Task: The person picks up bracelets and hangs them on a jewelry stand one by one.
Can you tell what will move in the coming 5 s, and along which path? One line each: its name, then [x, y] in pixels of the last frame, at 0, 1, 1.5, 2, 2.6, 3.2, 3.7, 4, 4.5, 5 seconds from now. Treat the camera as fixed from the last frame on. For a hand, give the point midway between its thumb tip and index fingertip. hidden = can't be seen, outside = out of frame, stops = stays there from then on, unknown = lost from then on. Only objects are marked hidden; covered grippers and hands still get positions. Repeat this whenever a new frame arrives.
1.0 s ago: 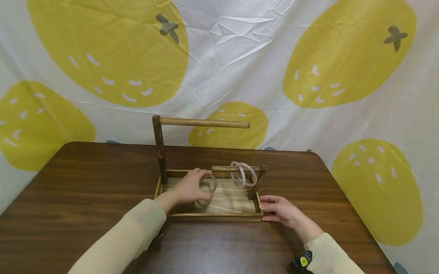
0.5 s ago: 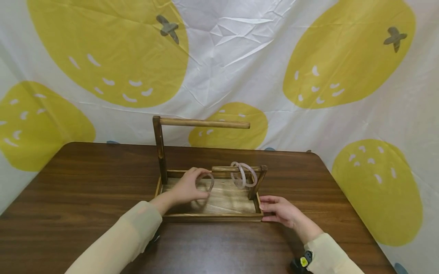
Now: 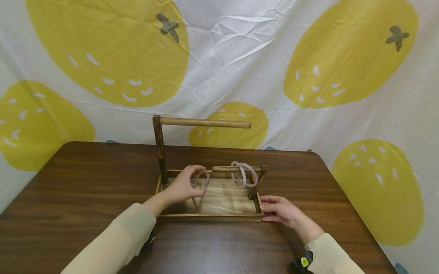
translucent pale pink bangle: [201, 180] [206, 176] [207, 172] [210, 170] [214, 168] [218, 168] [223, 168] [225, 169] [227, 169] [228, 171]
left hand: [209, 177] [213, 173] [214, 169] [217, 166] [221, 164] [225, 165] [229, 165] stops

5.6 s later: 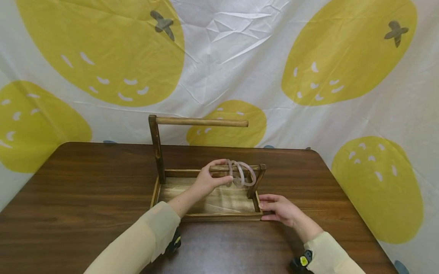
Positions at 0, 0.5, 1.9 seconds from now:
left hand: [231, 167] [227, 166] [198, 169]

